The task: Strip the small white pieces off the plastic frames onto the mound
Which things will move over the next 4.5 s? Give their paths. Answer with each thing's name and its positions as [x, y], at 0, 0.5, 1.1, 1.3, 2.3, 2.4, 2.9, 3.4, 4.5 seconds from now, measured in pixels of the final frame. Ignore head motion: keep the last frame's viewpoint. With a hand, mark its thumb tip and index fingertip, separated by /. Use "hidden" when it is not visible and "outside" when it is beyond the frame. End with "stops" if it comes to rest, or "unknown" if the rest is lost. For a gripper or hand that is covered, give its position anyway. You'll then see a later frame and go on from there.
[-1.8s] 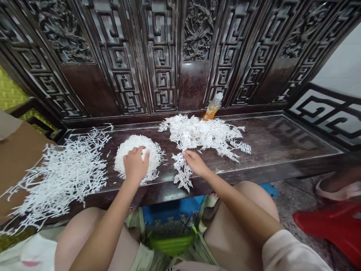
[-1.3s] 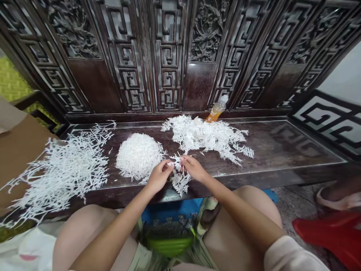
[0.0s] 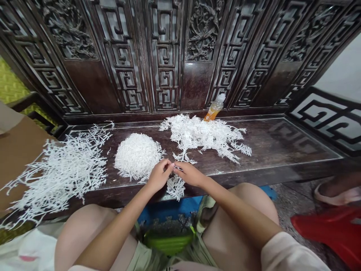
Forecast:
white plastic branched frame: [177, 178] [178, 179] [178, 175] [177, 177] [177, 178] [182, 165] [175, 179] [175, 178] [189, 162]
left hand: [173, 164]/[172, 169] [172, 166]/[173, 173] [171, 162]/[172, 167] [173, 164]/[174, 168] [172, 170]/[172, 177] [177, 180]/[174, 188] [168, 165]/[171, 165] [173, 167]/[174, 171] [178, 180]/[176, 188]
right hand: [173, 169]/[174, 172] [176, 168]/[178, 172] [178, 163]/[180, 167] [177, 167]/[177, 169] [180, 162]/[181, 167] [189, 151]/[190, 157] [175, 165]/[177, 170] [176, 169]/[178, 173] [198, 149]/[199, 155]

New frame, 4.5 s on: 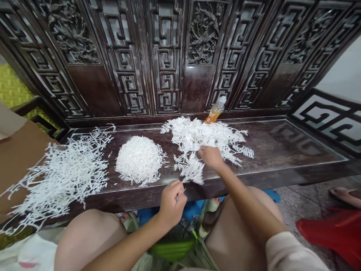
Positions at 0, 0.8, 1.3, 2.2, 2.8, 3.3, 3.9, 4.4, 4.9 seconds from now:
white plastic branched frame: [190, 166] [176, 173] [177, 177] [191, 163] [183, 176] [181, 177] [180, 172] [182, 177] [184, 174]
left hand: [179, 185]/[178, 193] [150, 155]/[150, 151] [176, 170]/[177, 174] [172, 173]/[173, 180] [177, 170]/[177, 172] [175, 173]/[176, 178] [175, 175]/[177, 176] [179, 174]/[181, 180] [176, 178]/[178, 185]
right hand: [199, 152]/[200, 158] [184, 159]/[183, 161] [177, 167]/[177, 172] [197, 145]/[197, 149] [178, 164]/[181, 169] [173, 168]/[176, 171] [181, 158]/[182, 163] [175, 166]/[178, 171] unknown

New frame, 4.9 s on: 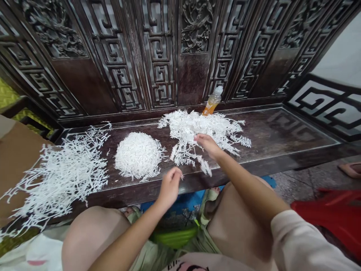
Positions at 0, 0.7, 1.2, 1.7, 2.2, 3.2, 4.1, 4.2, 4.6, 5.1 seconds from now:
white plastic branched frame: [184, 166] [185, 160] [184, 170] [187, 165] [181, 174] [183, 174] [185, 171] [185, 172] [187, 170] [187, 170]
left hand: [177, 170]/[179, 177] [149, 150]/[148, 146] [174, 163]/[174, 162] [178, 164]/[181, 165] [177, 160]/[177, 164] [176, 160]/[176, 160] [176, 163]/[176, 161] [176, 163]/[176, 161] [174, 163]/[174, 166] [174, 164]/[174, 169]

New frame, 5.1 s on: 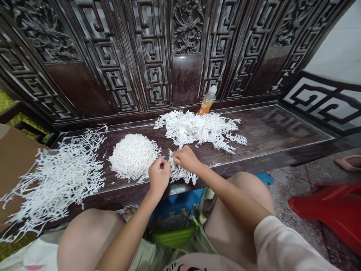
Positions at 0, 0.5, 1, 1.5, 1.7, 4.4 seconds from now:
left hand: [167, 164]/[168, 169] [155, 164]/[155, 163] [172, 162]/[171, 165] [172, 161]/[171, 168] [172, 160]/[170, 167] [185, 206]/[185, 202]
right hand: [178, 153]/[181, 159] [175, 159]/[179, 164] [171, 165]/[177, 170] [174, 161]/[176, 164] [173, 160]/[176, 163] [171, 165]/[173, 165]

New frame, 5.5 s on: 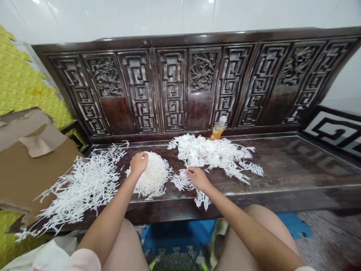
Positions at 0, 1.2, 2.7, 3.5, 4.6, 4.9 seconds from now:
left hand: [147, 155]/[149, 155] [168, 179]/[167, 182] [162, 173]/[158, 177] [180, 186]/[178, 194] [170, 182]/[169, 185] [169, 181]/[167, 182]

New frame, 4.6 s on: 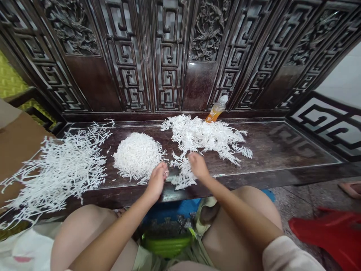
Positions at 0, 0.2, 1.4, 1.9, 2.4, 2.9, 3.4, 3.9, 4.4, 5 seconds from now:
white plastic branched frame: [183, 172] [185, 171] [182, 177] [184, 176] [183, 176] [183, 177] [184, 176] [191, 165] [186, 173] [183, 174]
left hand: [166, 168]/[164, 171] [164, 166]/[162, 168] [174, 169]/[176, 175] [168, 170]/[169, 177] [173, 169]/[175, 173] [178, 173]/[177, 170] [176, 173]/[176, 179] [173, 175]/[173, 180] [180, 173]/[179, 176] [172, 167]/[175, 172]
right hand: [188, 155]/[191, 162] [185, 153]/[189, 161] [174, 166]/[181, 174] [180, 162]/[187, 169] [177, 164]/[184, 172] [177, 165]/[182, 174] [176, 165]/[183, 174] [191, 150]/[196, 159] [177, 163]/[182, 172] [173, 168]/[178, 174]

